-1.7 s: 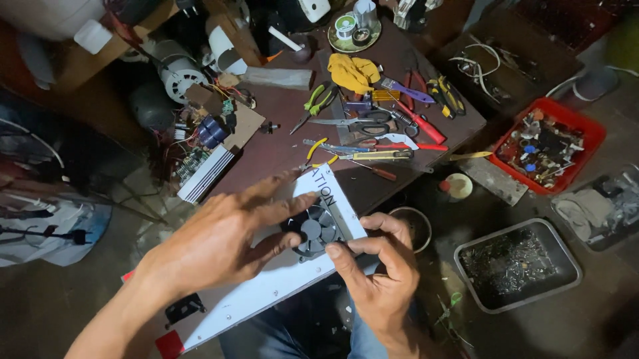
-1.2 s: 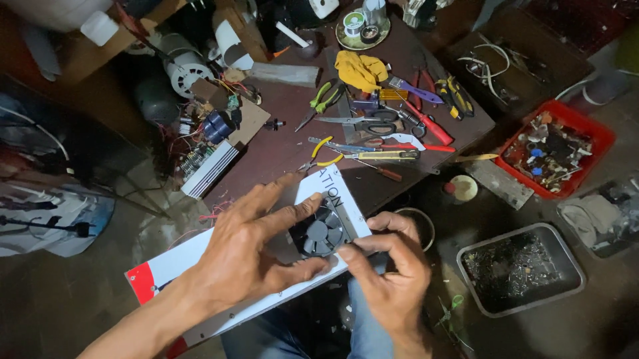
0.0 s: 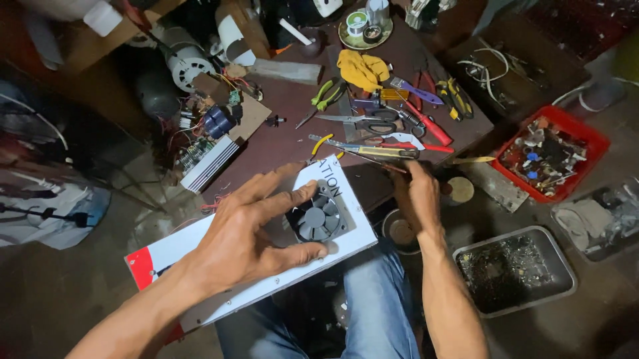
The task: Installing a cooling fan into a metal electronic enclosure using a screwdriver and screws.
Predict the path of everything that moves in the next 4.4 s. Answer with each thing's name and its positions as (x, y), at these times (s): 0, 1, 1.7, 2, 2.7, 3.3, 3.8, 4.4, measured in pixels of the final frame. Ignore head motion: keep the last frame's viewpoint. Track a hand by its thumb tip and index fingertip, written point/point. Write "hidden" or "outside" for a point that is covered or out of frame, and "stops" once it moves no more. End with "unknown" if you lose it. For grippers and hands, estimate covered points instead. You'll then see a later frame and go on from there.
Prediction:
white and red metal enclosure: (252, 247) (246, 252) (243, 255) (241, 256) (239, 252) (239, 251) (237, 246) (236, 247)
red-handled screwdriver: (382, 164) (473, 158) (353, 299) (336, 285) (271, 281) (318, 166) (327, 144) (327, 144)
left hand: (322, 256)/(316, 186) (318, 259)/(313, 186) (319, 257)/(315, 183) (319, 257)/(314, 182) (318, 255)/(314, 180) (319, 253)/(313, 180) (316, 248)/(311, 174) (315, 249)/(310, 172)
right hand: (396, 174)/(399, 164) (495, 160)/(499, 153) (432, 300)/(435, 258) (377, 244)/(390, 240) (353, 239)/(345, 184) (343, 131)/(337, 115) (398, 123)/(412, 111) (416, 143)/(400, 125)

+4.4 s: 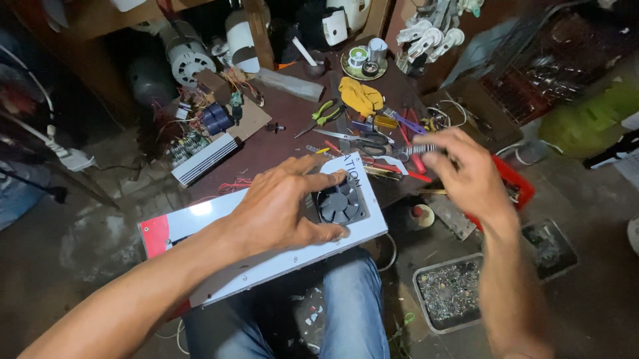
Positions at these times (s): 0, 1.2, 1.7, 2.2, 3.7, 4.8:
right hand: (429, 159)/(416, 143) (393, 211)/(373, 213) (398, 211)/(394, 226) (407, 214)/(387, 224) (394, 213)/(388, 216) (384, 205)/(381, 219)

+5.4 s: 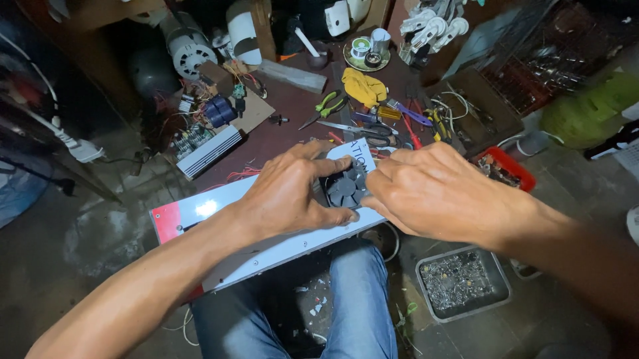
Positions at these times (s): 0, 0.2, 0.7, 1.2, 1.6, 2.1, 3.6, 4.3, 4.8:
white and red metal enclosure: (274, 217) (274, 217) (274, 217) (276, 216) (276, 217) (276, 217) (272, 217) (288, 207) (292, 208)
black cooling fan: (345, 187) (346, 187) (346, 187) (347, 186) (348, 186) (347, 187) (346, 188) (329, 198) (328, 199)
awl with ribbed metal handle: hidden hidden hidden hidden (393, 153) (374, 154) hidden hidden hidden
left hand: (352, 222)/(348, 155) (353, 222)/(348, 156) (354, 225)/(348, 157) (354, 222)/(347, 156) (353, 223)/(347, 158) (353, 225)/(346, 158) (350, 223)/(351, 163) (337, 215)/(337, 180) (338, 213)/(327, 189)
right hand: (366, 199)/(395, 193) (371, 199)/(396, 191) (386, 195)/(391, 198) (383, 201)/(379, 184) (390, 165)/(387, 145) (372, 164)/(375, 149) (349, 163)/(372, 160) (348, 160)/(354, 172) (357, 142)/(360, 178)

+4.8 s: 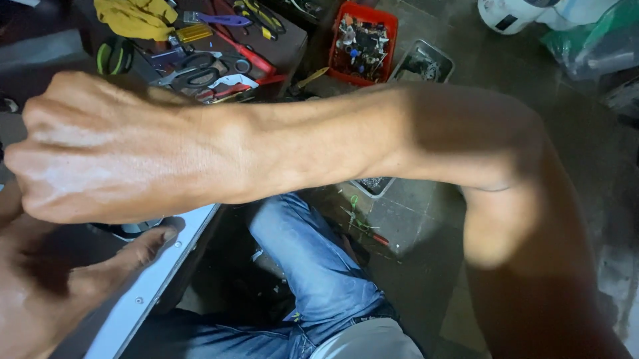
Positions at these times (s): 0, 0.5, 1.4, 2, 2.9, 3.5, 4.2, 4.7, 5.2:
white and red metal enclosure: (75, 284) (75, 281) (76, 282) (51, 317) (38, 322) (66, 302) (71, 311) (98, 318) (114, 319)
black cooling fan: (130, 227) (132, 223) (132, 217) (126, 203) (54, 193) (113, 204) (140, 225) (174, 240) (187, 240)
awl with ribbed metal handle: hidden hidden hidden hidden (202, 149) (209, 150) (220, 159) (244, 171) (255, 177)
left hand: (159, 232)/(120, 215) (166, 233)/(123, 204) (162, 232)/(118, 190) (163, 238)/(105, 169) (77, 223)/(35, 149) (159, 233)/(87, 161) (182, 251)/(120, 181) (206, 268)/(148, 209) (212, 265)/(155, 210)
right hand: (63, 151)/(115, 198) (71, 149)/(122, 185) (40, 155)/(74, 182) (70, 184)/(85, 145) (197, 172)/(185, 133) (204, 174)/(191, 136) (208, 211)/(205, 144) (236, 230)/(231, 161) (243, 228)/(239, 167)

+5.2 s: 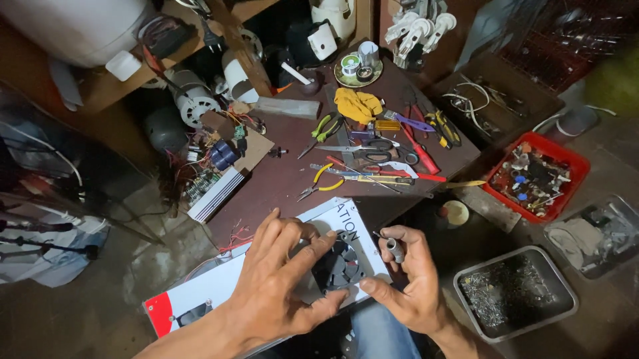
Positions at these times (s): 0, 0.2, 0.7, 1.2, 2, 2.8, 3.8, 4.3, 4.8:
white and red metal enclosure: (270, 288) (269, 289) (268, 288) (261, 274) (257, 268) (267, 264) (291, 252) (302, 249) (299, 249)
black cooling fan: (338, 266) (338, 267) (333, 261) (321, 240) (316, 224) (311, 231) (328, 228) stops
awl with ribbed metal handle: (393, 248) (394, 249) (393, 244) (395, 247) (374, 212) (391, 222) (397, 224) (407, 221) (407, 220)
left hand: (344, 294)/(332, 237) (345, 296)/(334, 239) (327, 251)/(316, 204) (321, 233)/(330, 208) (308, 255)/(316, 177) (306, 264)/(290, 215) (328, 256)/(315, 207) (330, 252)/(319, 205) (333, 254)/(318, 205)
right hand: (366, 281)/(384, 235) (367, 281)/(385, 236) (365, 274)/(386, 230) (363, 245)/(363, 225) (345, 241)/(325, 199) (356, 225)/(341, 187) (362, 228)/(348, 190) (420, 232)/(352, 191) (418, 233)/(353, 193)

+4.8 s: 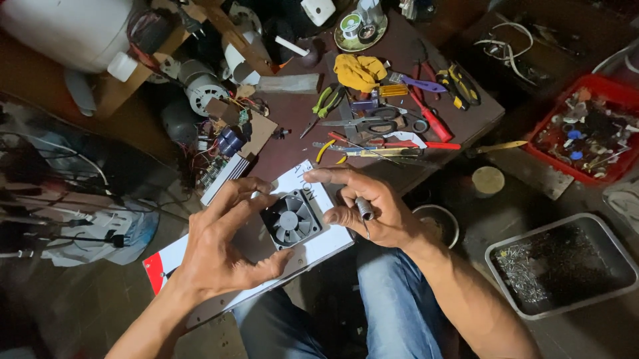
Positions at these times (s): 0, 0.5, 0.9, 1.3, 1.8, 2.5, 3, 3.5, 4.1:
white and red metal enclosure: (248, 246) (243, 249) (234, 254) (223, 260) (227, 256) (238, 256) (237, 257) (233, 266) (235, 266)
black cooling fan: (289, 219) (288, 222) (282, 224) (276, 225) (280, 220) (287, 221) (287, 223) (286, 231) (290, 229)
awl with ribbed metal handle: (364, 209) (361, 210) (347, 221) (340, 223) (339, 219) (339, 224) (339, 227) (343, 234) (343, 233)
left hand: (291, 248)/(275, 198) (287, 252)/(274, 200) (280, 256)/(272, 200) (255, 236)/(266, 201) (258, 218)/(272, 181) (268, 239)/(277, 191) (271, 240)/(273, 209) (265, 255)/(251, 223) (279, 249)/(234, 230)
right hand: (365, 227)/(314, 182) (322, 227)/(309, 181) (305, 224)/(301, 184) (302, 223)/(297, 182) (300, 218)/(298, 188) (303, 219)/(303, 190) (304, 222)/(303, 193) (311, 229)/(307, 202) (311, 229)/(308, 201)

